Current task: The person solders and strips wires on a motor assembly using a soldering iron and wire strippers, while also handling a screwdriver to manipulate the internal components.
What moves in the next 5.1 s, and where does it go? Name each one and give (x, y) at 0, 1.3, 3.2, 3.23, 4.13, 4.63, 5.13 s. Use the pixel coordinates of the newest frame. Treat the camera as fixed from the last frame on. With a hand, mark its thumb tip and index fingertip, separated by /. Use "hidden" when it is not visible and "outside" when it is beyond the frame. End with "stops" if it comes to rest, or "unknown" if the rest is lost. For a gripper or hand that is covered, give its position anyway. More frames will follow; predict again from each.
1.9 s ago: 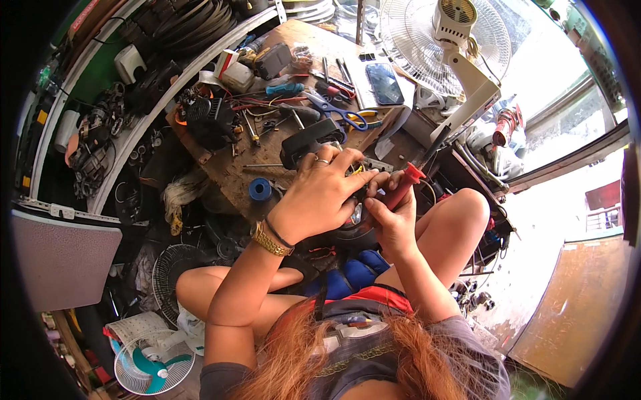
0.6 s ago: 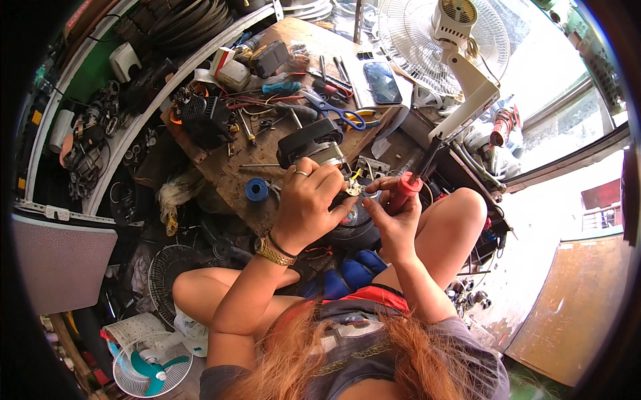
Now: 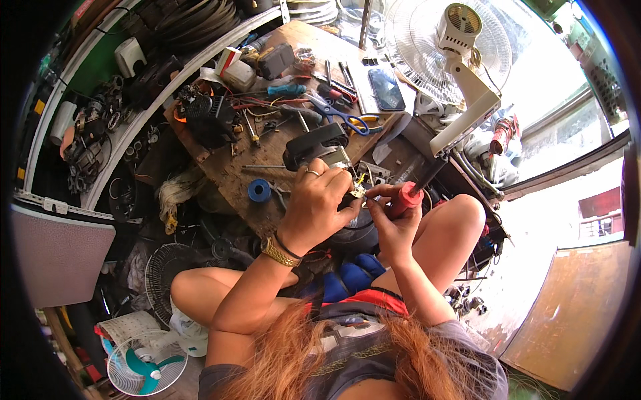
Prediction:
red-handled soldering iron: (410, 194) (406, 182) (414, 140) (406, 143) (370, 138) (411, 142) (401, 153)
left hand: (356, 198)/(346, 190) (355, 208)/(347, 204) (341, 199)/(344, 194) (341, 199)/(344, 193) (347, 193)/(344, 189) (343, 192)/(341, 191) (343, 196)/(347, 196)
right hand: (367, 202)/(385, 191) (368, 196)/(386, 192) (389, 178)/(397, 168) (383, 183)/(390, 168) (365, 172)/(362, 150) (426, 151)/(411, 131) (417, 164)/(403, 142)

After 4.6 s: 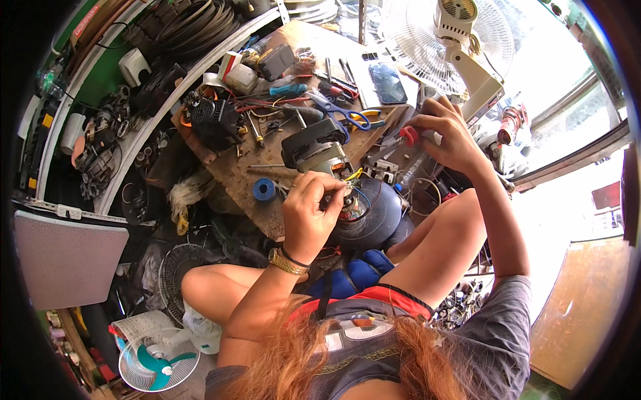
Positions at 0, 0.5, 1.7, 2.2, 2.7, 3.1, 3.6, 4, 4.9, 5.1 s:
red-handled soldering iron: (410, 135) (399, 146) (403, 146) (409, 159) (418, 190) (374, 131) (371, 136) (401, 142) (383, 138) (380, 137)
left hand: (341, 188)/(338, 186) (341, 192)/(344, 192) (343, 190)/(338, 184) (335, 187)/(333, 185) (324, 182)/(323, 182) (340, 181)/(338, 179) (346, 187)/(347, 191) (342, 190)/(342, 192) stops
right hand: (426, 143)/(409, 123) (416, 157)/(401, 135) (415, 154)/(404, 135) (394, 180)/(396, 178) (374, 217)/(394, 204) (353, 178)/(355, 138) (353, 182)/(357, 137) (375, 174)/(380, 155) (355, 177)/(367, 146) (354, 178)/(365, 142)

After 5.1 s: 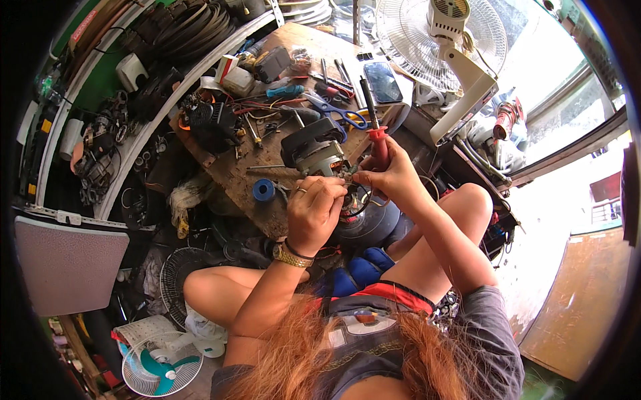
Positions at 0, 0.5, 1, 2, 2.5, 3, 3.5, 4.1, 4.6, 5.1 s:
red-handled soldering iron: (378, 135) (399, 143) (414, 182) (390, 159) (397, 161) (395, 164) (426, 131) (411, 136) (401, 140) (398, 143)
left hand: (341, 190)/(341, 192) (339, 183)/(339, 185) (338, 184)/(337, 184) (340, 189)/(352, 180) (344, 188)/(352, 181) (341, 188)/(352, 180) (343, 186)/(346, 176) (342, 185)/(339, 180) (340, 185)/(336, 184) (344, 188)/(337, 189)
right hand: (353, 176)/(363, 140) (368, 173)/(382, 155) (379, 193)/(396, 191) (374, 168)/(376, 172) (367, 182)/(380, 175) (371, 181)/(377, 179) (441, 143)/(430, 124) (431, 141)/(420, 125) (421, 146)/(410, 127) (415, 147)/(406, 133)

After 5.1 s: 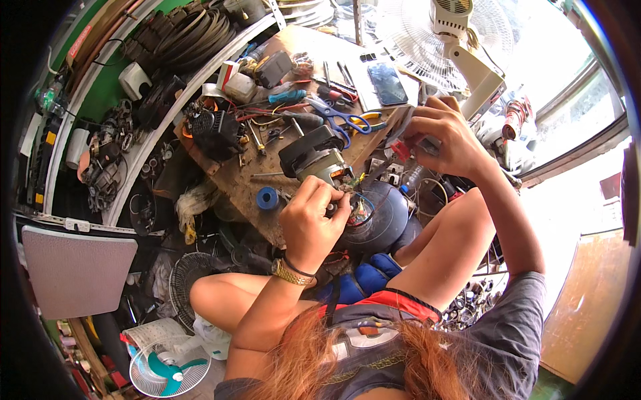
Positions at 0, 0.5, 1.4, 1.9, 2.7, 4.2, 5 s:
red-handled soldering iron: (401, 149) (405, 152) (414, 150) (408, 149) (400, 145) stops
right hand: (418, 153)/(408, 139) (425, 156)/(417, 141) (429, 157)/(429, 141) (426, 156)/(419, 140) (417, 152)/(411, 136) stops

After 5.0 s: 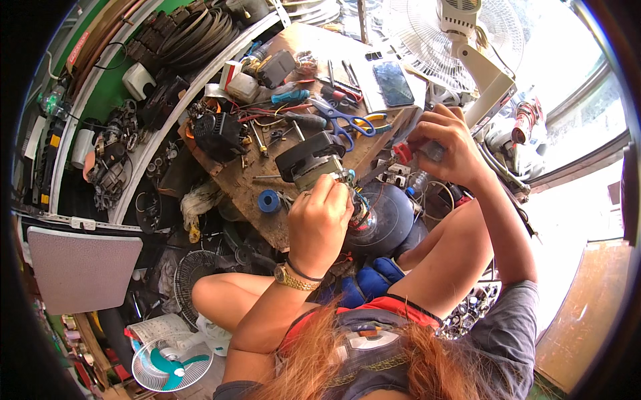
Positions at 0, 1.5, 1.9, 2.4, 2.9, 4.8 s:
left hand: (343, 202)/(342, 200) (345, 198)/(342, 195) (347, 196)/(341, 194) (344, 213)/(366, 193) (339, 210)/(360, 197) (342, 207)/(357, 196)

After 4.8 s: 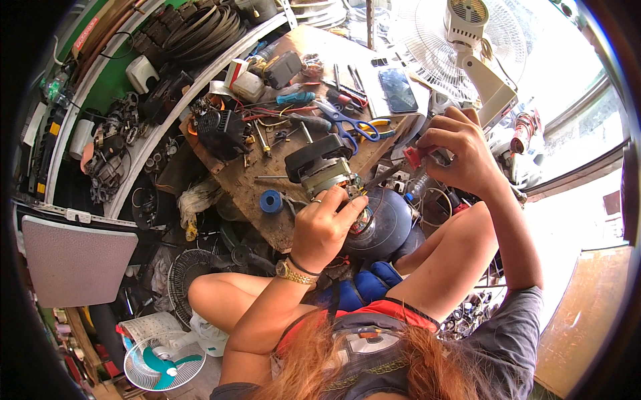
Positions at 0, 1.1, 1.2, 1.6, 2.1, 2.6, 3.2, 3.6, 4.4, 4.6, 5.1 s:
red-handled soldering iron: (413, 157) (413, 156) (413, 156) (412, 157) (421, 149) (429, 159) (418, 179) (416, 179) (413, 182) stops
small metal switch with wires: (356, 190) (356, 189) (356, 189) (355, 189) (359, 197) (358, 203) (355, 199) stops
left hand: (347, 209)/(362, 198) (354, 210)/(364, 197) (354, 210)/(363, 197) (348, 208)/(362, 198) (352, 204)/(352, 193) (349, 209)/(349, 197) (349, 210)/(348, 192) (343, 214)/(345, 205) (347, 213)/(351, 181) stops
right hand: (431, 160)/(425, 152) (433, 156)/(426, 151) (433, 156)/(427, 151) (432, 158)/(426, 151) (442, 154)/(437, 143) (446, 170)/(442, 155) (433, 188)/(431, 175) (432, 187)/(430, 174) (429, 190)/(426, 175) stops

